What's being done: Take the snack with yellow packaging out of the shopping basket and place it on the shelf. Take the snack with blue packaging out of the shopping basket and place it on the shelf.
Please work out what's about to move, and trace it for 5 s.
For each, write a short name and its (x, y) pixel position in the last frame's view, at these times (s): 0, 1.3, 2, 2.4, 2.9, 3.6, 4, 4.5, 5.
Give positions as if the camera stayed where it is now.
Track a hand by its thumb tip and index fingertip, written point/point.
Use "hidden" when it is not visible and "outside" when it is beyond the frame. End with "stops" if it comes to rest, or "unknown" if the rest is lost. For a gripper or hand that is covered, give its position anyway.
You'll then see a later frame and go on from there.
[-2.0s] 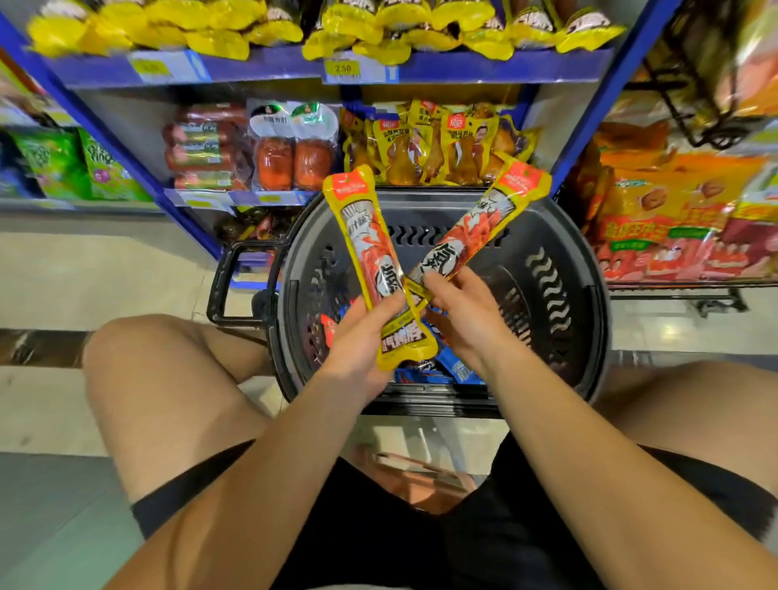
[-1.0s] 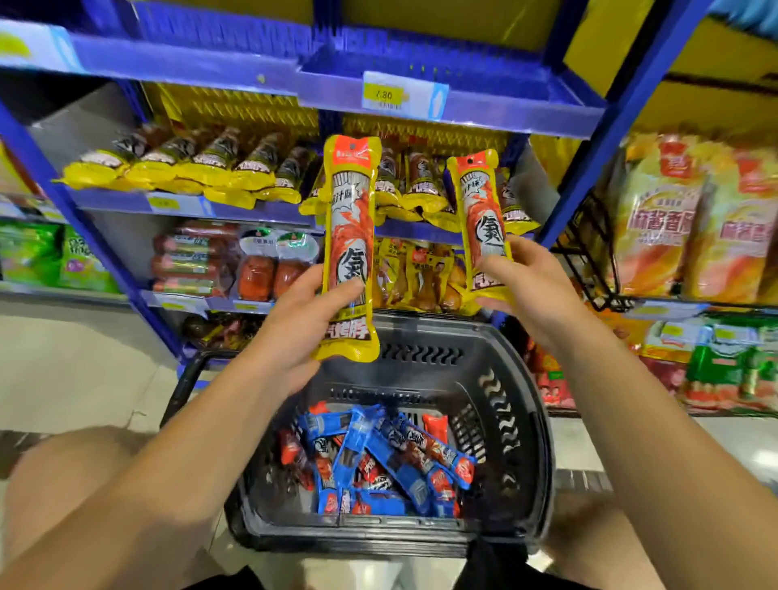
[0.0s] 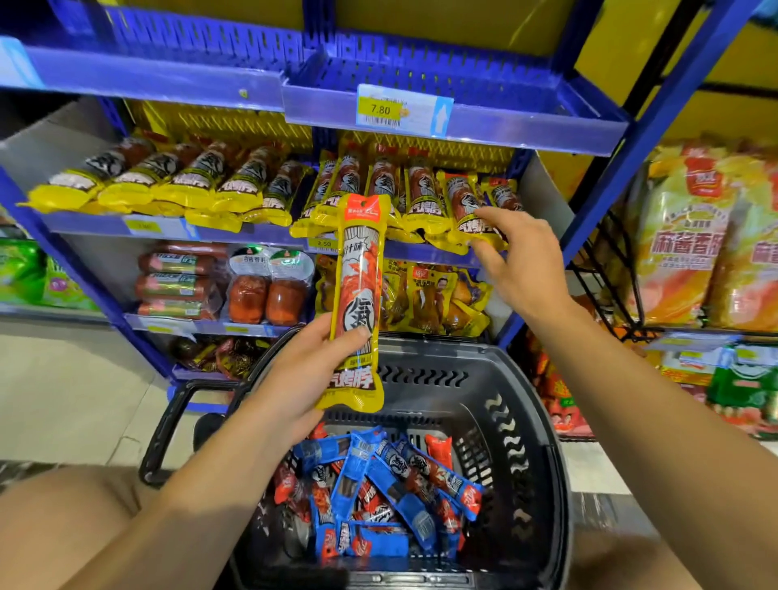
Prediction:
yellow snack packet: (357, 302) (464, 263) (549, 264) (511, 213) (512, 212) (505, 201) (510, 210) stops
left hand: (368, 330)/(374, 313) (481, 310)/(489, 296) (493, 259)/(475, 196) (481, 264)/(467, 196) (472, 273)/(456, 212) (447, 276)/(432, 224) (443, 291)/(428, 237) (379, 435)/(369, 391) (353, 474)/(334, 451)
right hand: (474, 239)/(478, 207) (476, 345)/(486, 313) (568, 316)/(565, 305) (535, 228)/(529, 245) (535, 255)/(541, 221) (521, 232)/(516, 207) (500, 279)/(518, 234) (422, 479)/(432, 419) (412, 501)/(419, 457)

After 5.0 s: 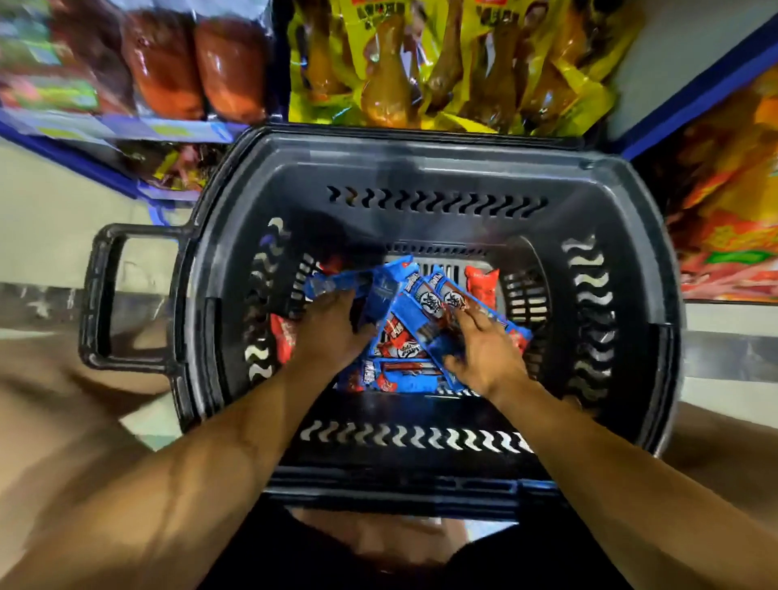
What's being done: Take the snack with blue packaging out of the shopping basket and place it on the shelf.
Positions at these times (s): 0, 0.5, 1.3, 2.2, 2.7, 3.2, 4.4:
blue snack packet: (381, 298) (388, 290) (392, 322) (328, 303) (268, 356) hidden hidden
blue snack packet: (425, 331) (419, 338) (429, 348) (470, 321) (536, 303) hidden hidden
left hand: (372, 327)/(349, 296) (393, 318)/(378, 301) (380, 300)/(384, 308) (329, 445)/(351, 374) (275, 495)/(303, 474) unknown
right hand: (445, 356)/(458, 304) (425, 358)/(445, 344) (419, 354)/(424, 346) (438, 458)/(434, 393) (429, 479)/(436, 464) unknown

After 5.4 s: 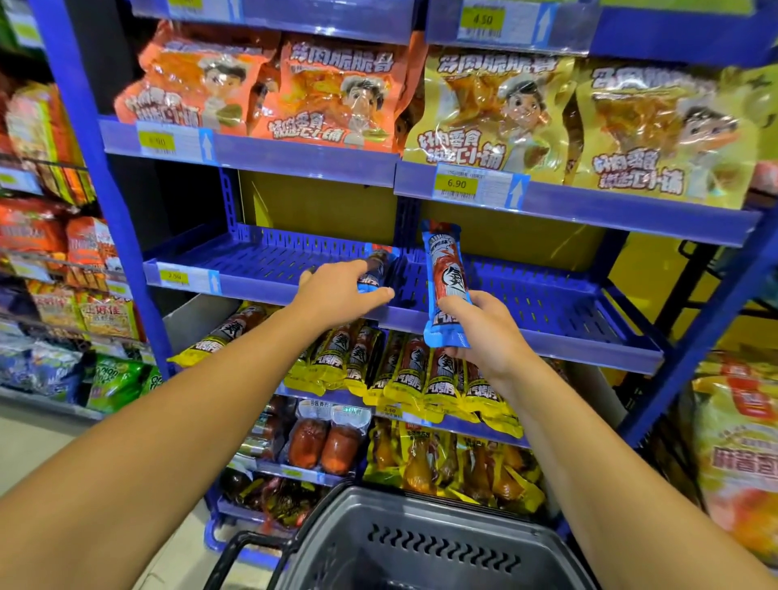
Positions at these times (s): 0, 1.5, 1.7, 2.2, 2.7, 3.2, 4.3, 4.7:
blue snack packet: (445, 285) (299, 264) (317, 270) (332, 266) (338, 265) (331, 269) hidden hidden
left hand: (390, 287)/(374, 261) (287, 285)/(273, 270) (299, 255)/(290, 274) (327, 264)/(316, 261) (331, 264)/(317, 268) (329, 273)/(313, 253) outside outside
right hand: (439, 298)/(438, 297) (403, 332)/(414, 299) (401, 339)/(415, 299) (402, 342)/(415, 296) (402, 346)/(414, 298) (399, 356)/(411, 293) outside unknown

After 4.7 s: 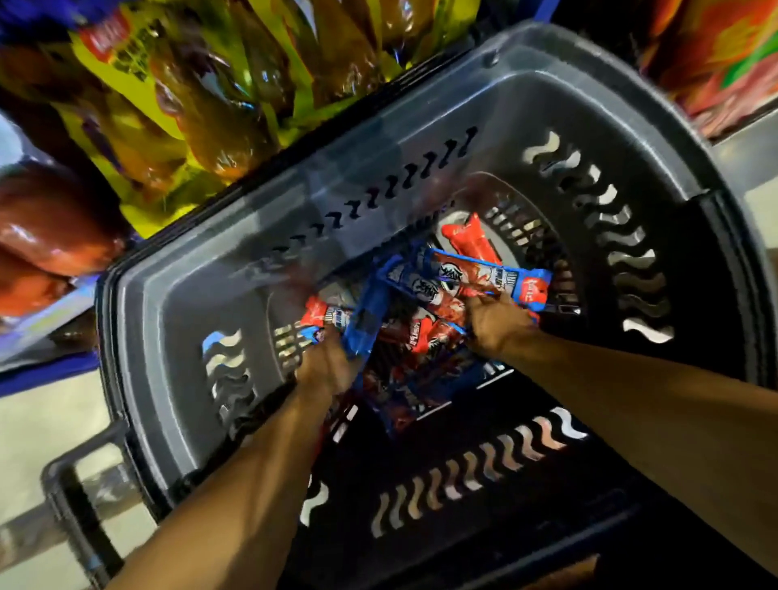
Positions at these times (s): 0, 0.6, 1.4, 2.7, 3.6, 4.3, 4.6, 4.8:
blue snack packet: (365, 326) (369, 333) (261, 418) (201, 458) outside hidden hidden hidden
blue snack packet: (439, 295) (425, 299) (426, 428) (426, 459) outside hidden hidden hidden
left hand: (365, 353)/(342, 342) (387, 383)/(382, 371) outside/(350, 524) outside outside unknown

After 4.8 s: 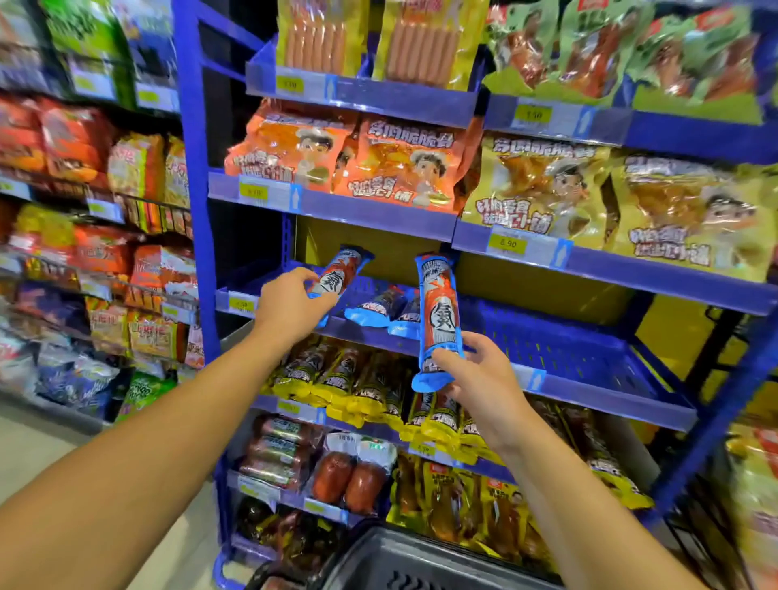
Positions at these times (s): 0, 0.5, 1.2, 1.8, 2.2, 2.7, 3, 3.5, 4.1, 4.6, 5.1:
blue snack packet: (337, 276) (338, 295) (354, 297) (348, 300) stops
blue snack packet: (439, 320) (431, 308) (430, 305) (390, 321) (316, 307) (309, 274) (314, 285) (307, 290) (319, 291) (315, 297) (315, 297)
left hand: (335, 294)/(315, 278) (335, 296)/(328, 284) (341, 317)/(343, 288) (323, 315)/(340, 287) (318, 335)/(314, 289) (305, 287)/(292, 271) (321, 276)/(299, 285) (300, 303)/(307, 282) (300, 307)/(309, 284) (312, 321)/(312, 281) (413, 500)/(405, 445)
right hand: (432, 350)/(440, 334) (422, 333)/(431, 321) (423, 330)/(431, 320) (386, 357)/(396, 335) (303, 389)/(321, 324) (398, 336)/(412, 310) (393, 335)/(406, 305) (394, 340)/(405, 308) (398, 342)/(411, 308) (396, 349)/(412, 305) (436, 537)/(450, 466)

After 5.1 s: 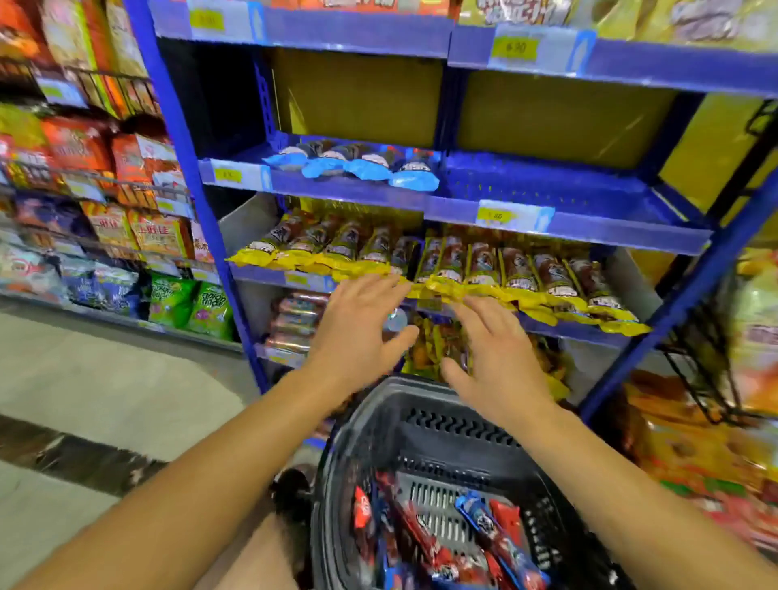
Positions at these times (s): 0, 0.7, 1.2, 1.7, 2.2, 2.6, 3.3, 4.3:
blue snack packet: (501, 543) (501, 543) (490, 521) (458, 518) (447, 512) (443, 512) (446, 481) (454, 472)
blue snack packet: hidden outside outside outside outside outside (495, 517) (499, 477)
left hand: (416, 325)/(407, 286) (437, 498)/(422, 492) (446, 519)/(426, 504) (441, 494)/(429, 466) (432, 520)/(425, 525) (427, 524)/(422, 520) (429, 500)/(432, 503) (445, 511)/(455, 507)
right hand: (440, 358)/(453, 302) (515, 542)/(524, 504) (504, 566)/(516, 544) (490, 546)/(474, 516) (494, 561)/(495, 533) outside (520, 509)/(521, 504) (463, 497)/(467, 490)

